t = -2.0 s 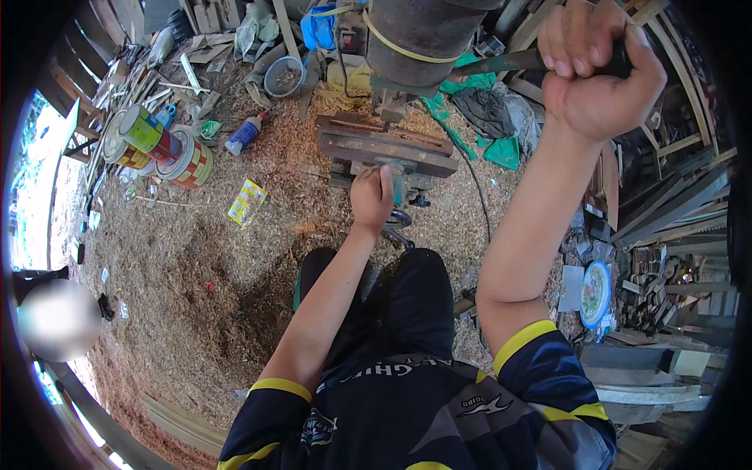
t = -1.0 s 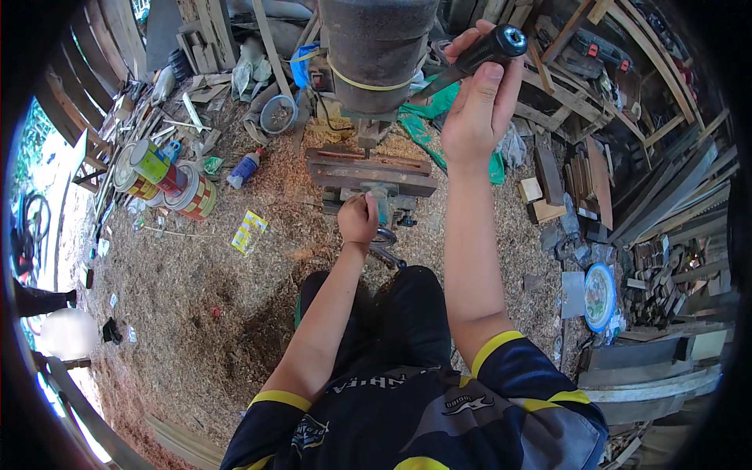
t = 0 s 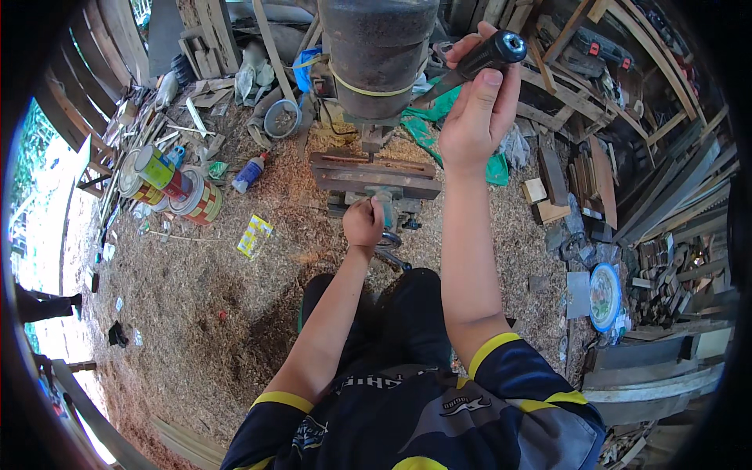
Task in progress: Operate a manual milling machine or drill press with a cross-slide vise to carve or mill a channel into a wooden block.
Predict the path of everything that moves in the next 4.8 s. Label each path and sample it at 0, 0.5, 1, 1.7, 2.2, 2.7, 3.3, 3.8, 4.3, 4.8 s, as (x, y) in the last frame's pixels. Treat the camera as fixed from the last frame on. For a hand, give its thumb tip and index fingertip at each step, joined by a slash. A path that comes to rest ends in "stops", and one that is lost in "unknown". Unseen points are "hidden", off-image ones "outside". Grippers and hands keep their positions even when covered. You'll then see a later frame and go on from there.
feed lever with black grip: (470, 67) (464, 62) (447, 30) (420, 56) stops
left hand: (375, 196)/(373, 214) (376, 197)/(374, 214) (377, 197)/(376, 211) (375, 199)/(373, 214) (375, 197)/(374, 211) (375, 199)/(374, 215) (377, 214)/(378, 224) stops
right hand: (491, 72)/(483, 27) (497, 69)/(478, 26) (467, 6)/outside (464, 144)/(466, 141) (406, 221)/(415, 228) (404, 220)/(413, 225) (419, 224)/(404, 228) stops

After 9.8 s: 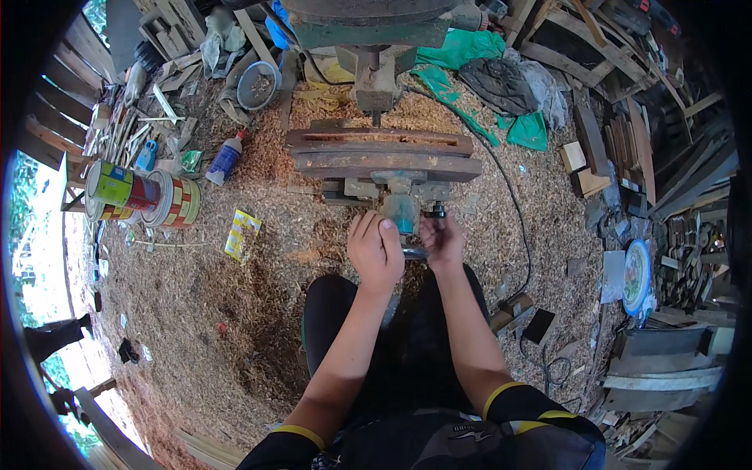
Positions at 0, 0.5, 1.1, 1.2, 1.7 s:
left hand: (386, 219)/(392, 233) (386, 219)/(391, 234) (387, 221)/(393, 237) (386, 221)/(392, 237) (386, 202)/(385, 216)
right hand: (450, 211)/(439, 213) (448, 212)/(444, 213) (450, 213)/(443, 215) (448, 212)/(440, 215) (464, 209)/(467, 203)

